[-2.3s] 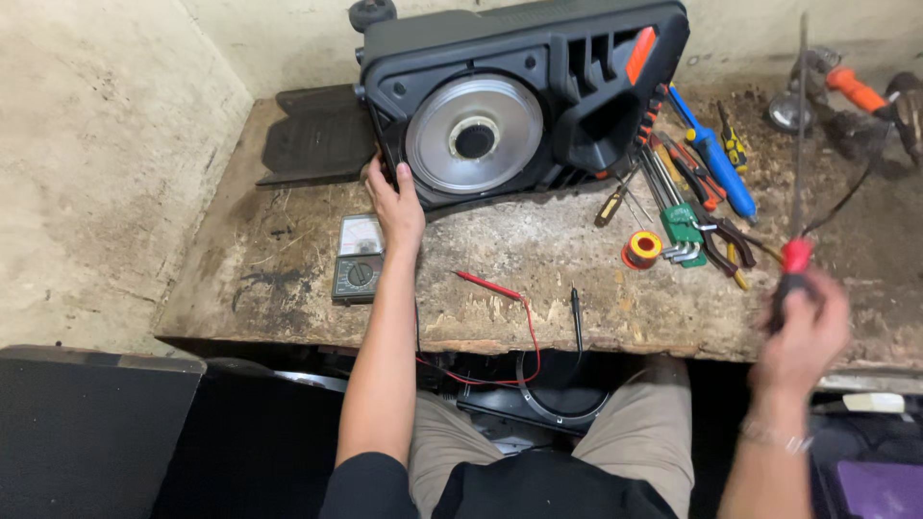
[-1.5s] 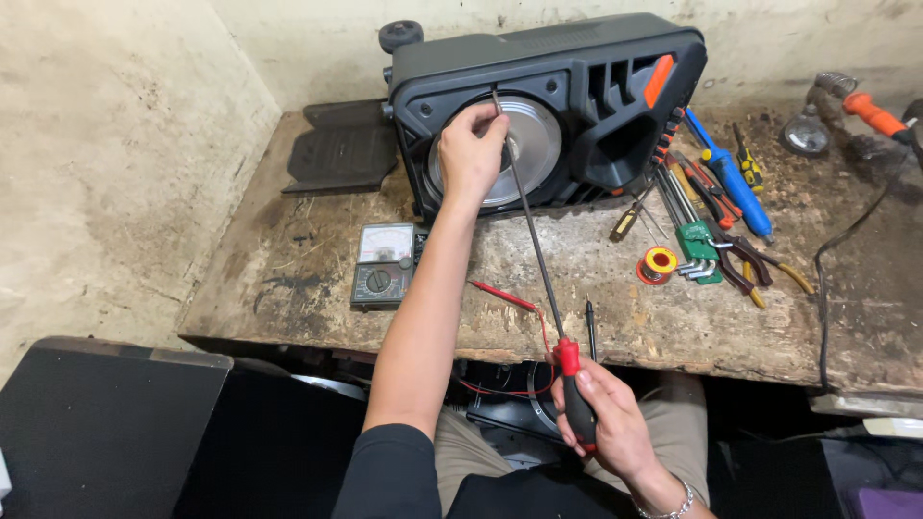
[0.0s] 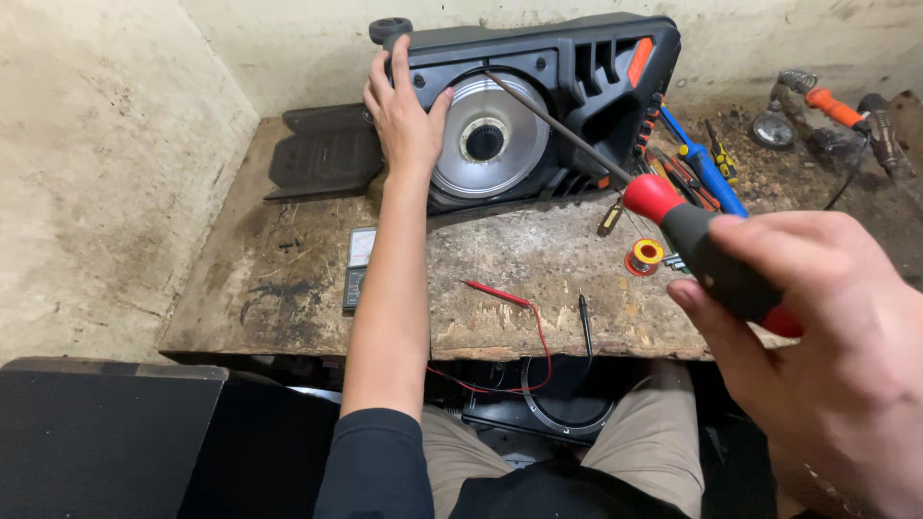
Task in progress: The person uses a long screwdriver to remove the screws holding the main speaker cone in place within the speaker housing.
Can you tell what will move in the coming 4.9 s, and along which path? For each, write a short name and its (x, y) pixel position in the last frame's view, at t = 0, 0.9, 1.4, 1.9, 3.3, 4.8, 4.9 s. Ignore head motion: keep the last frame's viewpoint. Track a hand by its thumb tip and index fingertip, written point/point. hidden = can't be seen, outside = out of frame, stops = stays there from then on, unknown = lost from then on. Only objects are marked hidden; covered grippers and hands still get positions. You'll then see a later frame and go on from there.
long screwdriver with red and black handle: (623, 179) (582, 209) (578, 197) (581, 218) (557, 283) (577, 321) (574, 319)
right hand: (679, 289)/(731, 226) (644, 322)/(665, 270) (631, 351)/(691, 237) (639, 344)/(652, 291) (569, 277)/(533, 283) (580, 333)/(576, 301) (578, 335)/(575, 304)

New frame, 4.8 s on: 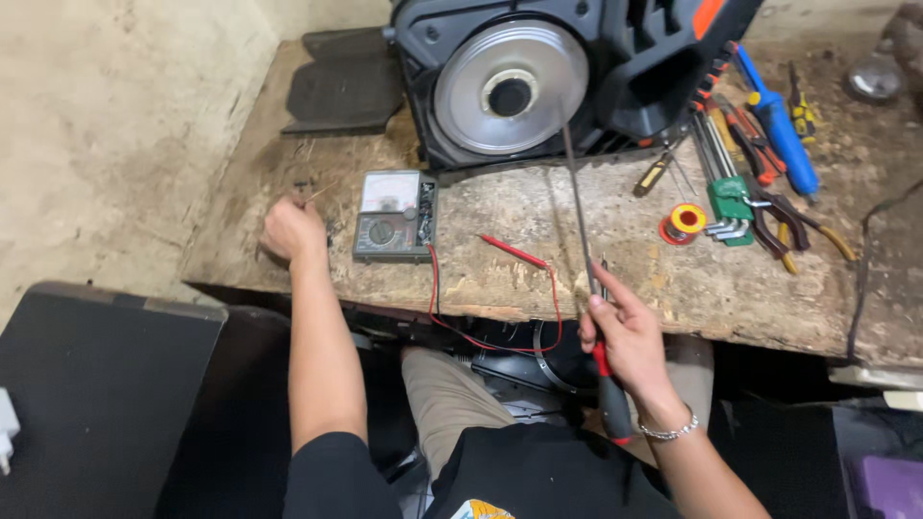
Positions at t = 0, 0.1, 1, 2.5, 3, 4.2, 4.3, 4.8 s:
long screwdriver with red and black handle: (593, 288) (590, 285) (584, 296) (602, 300) (603, 300) (601, 302) (600, 304) (587, 310)
left hand: (309, 205)/(299, 202) (319, 202)/(300, 198) (575, 182)/(569, 175) (589, 169)/(580, 184) (581, 166)/(570, 181) (571, 168)/(579, 176) (567, 160)/(575, 166) (567, 136)/(560, 141)
right hand: (594, 301)/(595, 266) (592, 302)/(593, 269) (586, 308)/(585, 278) (615, 332)/(585, 313) (609, 326)/(598, 324) (605, 299)/(587, 302) (602, 300)/(587, 305) (591, 314)/(576, 311)

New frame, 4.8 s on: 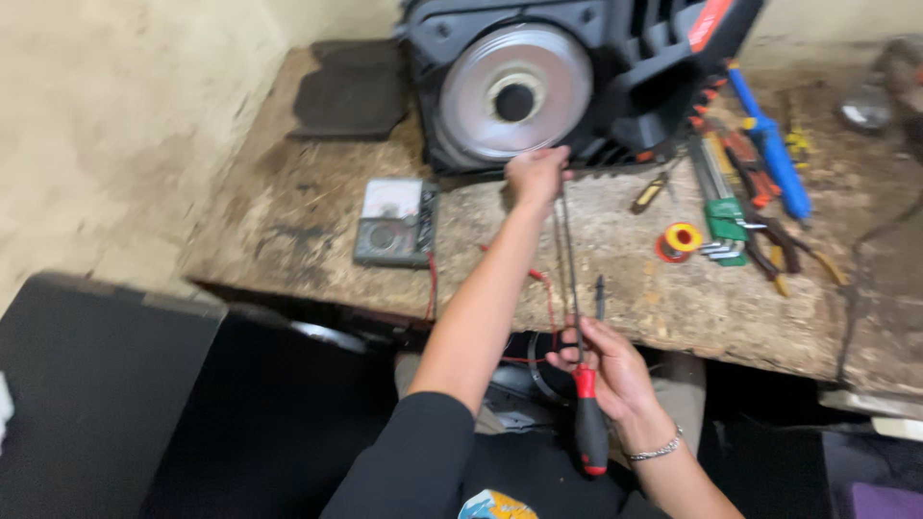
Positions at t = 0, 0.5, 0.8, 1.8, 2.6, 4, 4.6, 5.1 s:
long screwdriver with red and black handle: (578, 320) (577, 321) (549, 316) (541, 314) (540, 318) (533, 326) stops
left hand: (564, 150)/(557, 154) (319, 205)/(318, 206) (311, 205)/(298, 206) (524, 198)/(519, 198) (527, 198)/(520, 214) (521, 198)/(523, 207) (526, 201)/(523, 210) (511, 165)/(511, 176)
right hand: (583, 324)/(568, 321) (575, 345)/(570, 313) (550, 331)/(546, 298) (553, 332)/(521, 316) (539, 358)/(534, 355) (518, 378)/(528, 364) (548, 327)/(528, 338) (537, 330)/(520, 328)

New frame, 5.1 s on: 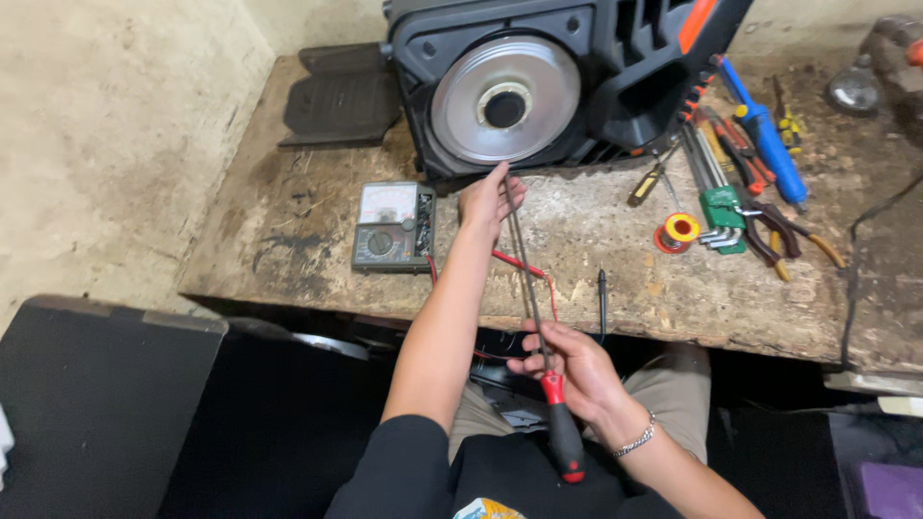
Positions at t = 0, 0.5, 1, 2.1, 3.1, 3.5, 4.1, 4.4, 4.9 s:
long screwdriver with red and black handle: (539, 329) (539, 334) (512, 311) (506, 308) (483, 327) (488, 326) (500, 327) stops
left hand: (509, 164)/(509, 175) (390, 170)/(395, 168) (313, 208)/(299, 214) (478, 211)/(468, 207) (466, 196)/(466, 204) (470, 192)/(470, 206) (465, 193)/(477, 198) (476, 190)/(465, 206) (477, 193)/(474, 203)
right hand: (542, 328)/(525, 327) (543, 346)/(528, 331) (513, 320)/(506, 289) (509, 316)/(496, 291) (497, 374)/(473, 362) (506, 368)/(468, 363) (504, 335)/(489, 352) (506, 323)/(493, 346) (497, 323)/(492, 341)

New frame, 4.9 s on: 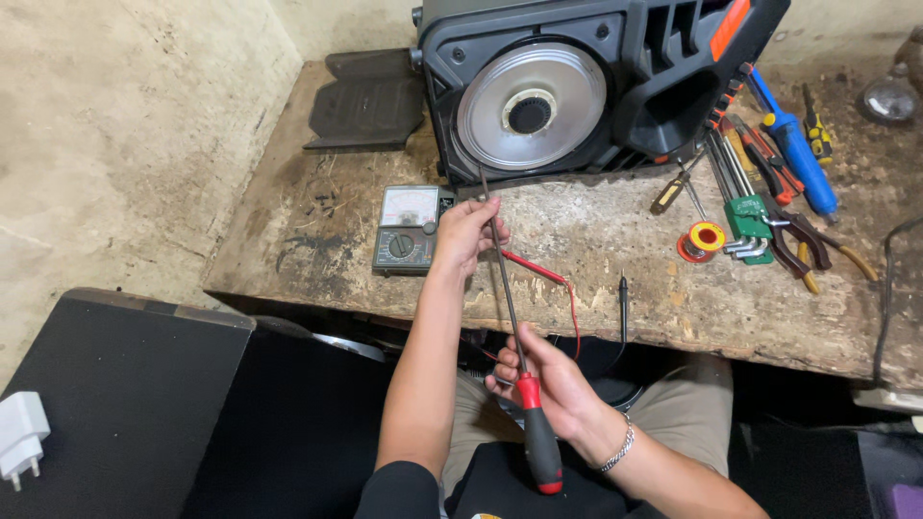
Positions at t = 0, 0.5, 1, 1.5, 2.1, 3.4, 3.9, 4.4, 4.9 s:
long screwdriver with red and black handle: (516, 332) (519, 334) (538, 349) (596, 323) (623, 287) (622, 284) (621, 283) (621, 283) (632, 296)
left hand: (498, 201)/(495, 211) (490, 196)/(497, 207) (466, 181)/(475, 186) (323, 213)/(318, 218) (602, 174)/(598, 172) (612, 178)/(614, 170) stops
right hand: (518, 330)/(512, 348) (525, 321)/(503, 328) (536, 352)/(527, 358) (596, 344)/(594, 312) (626, 301)/(626, 265) (624, 296)/(621, 264) (624, 297)/(620, 266) (624, 297)/(621, 265) (657, 305)/(621, 278)

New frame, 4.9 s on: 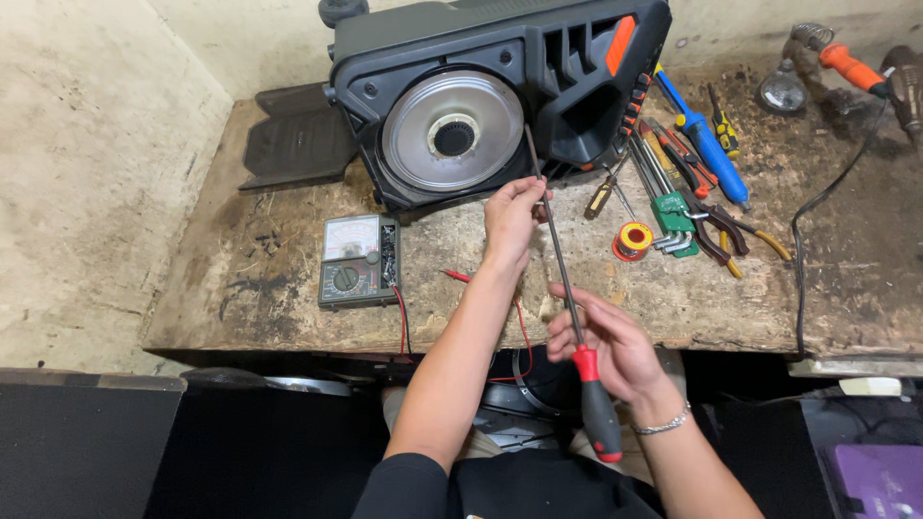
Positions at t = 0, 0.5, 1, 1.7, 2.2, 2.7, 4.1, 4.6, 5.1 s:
long screwdriver with red and black handle: (571, 303) (589, 296) (614, 296) (617, 298) (622, 299) (615, 300) (614, 299) (589, 300) (597, 334)
left hand: (541, 185)/(543, 180) (553, 170)/(557, 183) (559, 164)/(565, 178) (557, 171)/(555, 189) (560, 174)/(561, 190) (563, 178)/(567, 190) (549, 157)/(563, 167) (534, 119)/(531, 136) (360, 207)/(358, 204)
right hand: (590, 310)/(557, 287) (602, 343)/(599, 339) (644, 329)/(612, 332) (654, 329)/(597, 315) (659, 330)/(601, 315) (631, 300)/(589, 306) (616, 284)/(608, 305) (596, 290)/(579, 299) (598, 352)/(589, 360)

